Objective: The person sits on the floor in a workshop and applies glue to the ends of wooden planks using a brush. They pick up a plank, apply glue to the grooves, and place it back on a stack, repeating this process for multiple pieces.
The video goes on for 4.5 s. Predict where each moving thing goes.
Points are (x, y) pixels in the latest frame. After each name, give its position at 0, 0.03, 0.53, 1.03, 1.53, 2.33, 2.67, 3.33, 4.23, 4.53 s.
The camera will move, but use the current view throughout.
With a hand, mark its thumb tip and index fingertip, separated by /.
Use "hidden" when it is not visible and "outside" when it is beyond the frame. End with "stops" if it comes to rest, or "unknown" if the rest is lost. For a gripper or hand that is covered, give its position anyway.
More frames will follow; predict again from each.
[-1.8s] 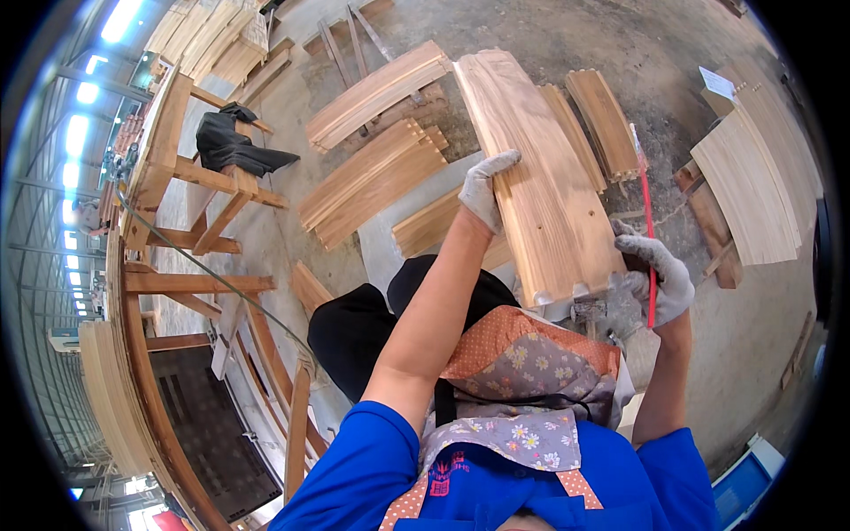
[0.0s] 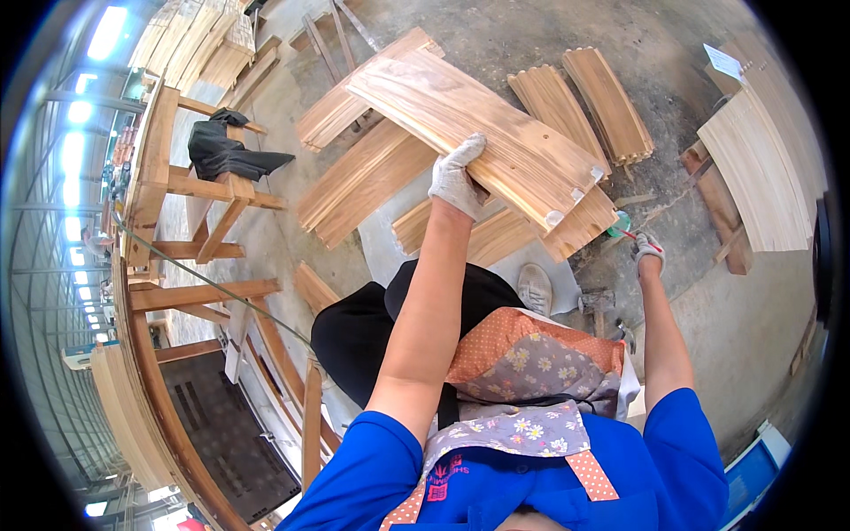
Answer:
wooden plank with notched ends: (475, 126) (476, 126) (471, 132) (475, 138) (460, 147) (471, 139) (471, 135) (465, 136) stops
wooden plank with notched ends: (564, 216) (565, 217) (562, 214) (545, 203) (543, 202) (567, 193) (556, 189) (553, 191) (553, 181) (552, 181)
red-handled glue brush: (635, 238) (636, 240) (647, 248) (654, 251) (642, 244) (674, 227) (688, 236) (674, 266) (666, 284) (650, 303)
left hand: (481, 139)/(481, 130) (481, 140)/(481, 130) (473, 141)/(472, 133) (459, 137)/(458, 128) (453, 146)/(456, 136) (463, 141)/(465, 133) (459, 134)/(459, 129) (455, 137)/(452, 129) stops
right hand: (640, 234)/(639, 234) (642, 235)/(640, 234) (664, 249)/(658, 249) (672, 259)/(665, 258) (665, 251)/(658, 250) (703, 261)/(697, 258) (736, 267)/(723, 256) (710, 279)/(695, 270) (705, 302)/(693, 292) (670, 328)/(665, 313)

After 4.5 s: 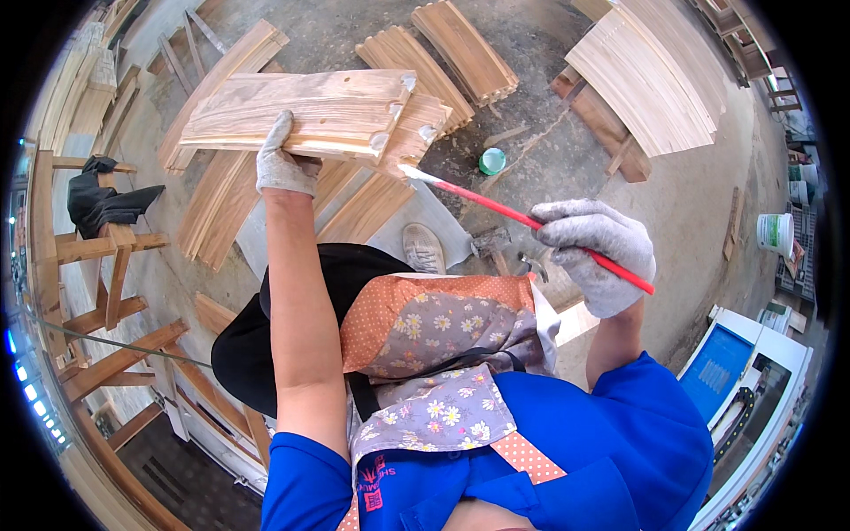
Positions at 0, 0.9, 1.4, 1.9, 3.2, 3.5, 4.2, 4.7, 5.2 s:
wooden plank with notched ends: (300, 112) (301, 107) (300, 105) (300, 104) (302, 106) (301, 105) (290, 87) (293, 68) (317, 74)
wooden plank with notched ends: (404, 133) (407, 136) (407, 147) (409, 148) (406, 157) (413, 132) (305, 40) (368, 47) (416, 7)
red-handled glue brush: (531, 223) (599, 160) (615, 170) (616, 162) (525, 165) (518, 177) stops
left hand: (287, 113)/(288, 111) (288, 113)/(291, 110) (290, 115)/(291, 106) (289, 113)/(290, 105) (290, 112)/(291, 98) (284, 107)/(287, 93) (331, 123)/(327, 101) (357, 131)/(343, 96) (337, 105)/(330, 92)
right hand: (566, 245)/(554, 231) (619, 181)/(607, 164) (616, 198)/(606, 181) (614, 186)/(604, 172) (539, 160)/(535, 164) (530, 191)/(526, 195) (458, 69)/(442, 73) (391, 42)/(387, 41) outside

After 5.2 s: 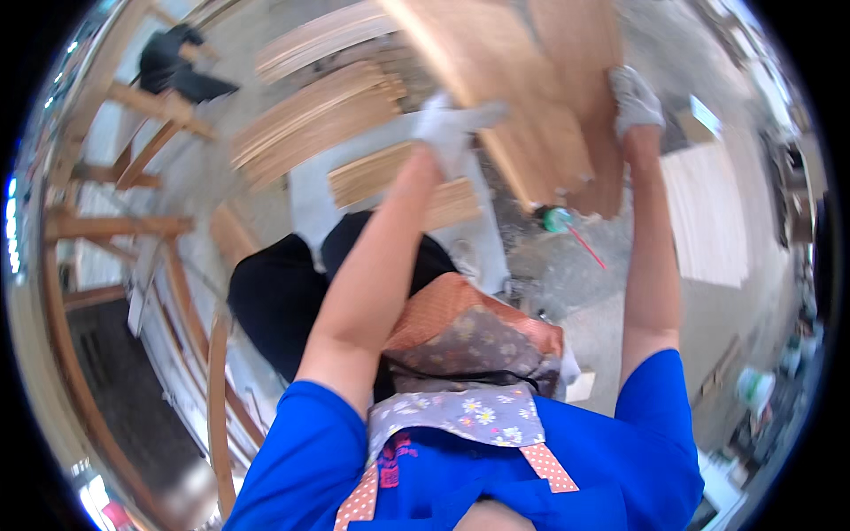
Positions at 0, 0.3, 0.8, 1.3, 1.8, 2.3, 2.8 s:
wooden plank with notched ends: (491, 73) (377, 45) (364, 45) (400, 57) (421, 73) (392, 63) (342, 68)
wooden plank with notched ends: (584, 66) (614, 101) (613, 118) (589, 174) (573, 206) (601, 168) (636, 125)
left hand: (499, 110)/(488, 94) (421, 85)/(402, 66) (411, 85)/(389, 66) (416, 96)/(407, 72) (432, 91)/(432, 84) (410, 79)/(411, 71) (342, 74)/(343, 72)
right hand: (611, 73)/(607, 68) (649, 85)/(641, 78) (655, 100)/(650, 94) (599, 134)/(594, 135) (580, 146)/(577, 139) (572, 190)/(547, 162) (648, 137)/(646, 134)

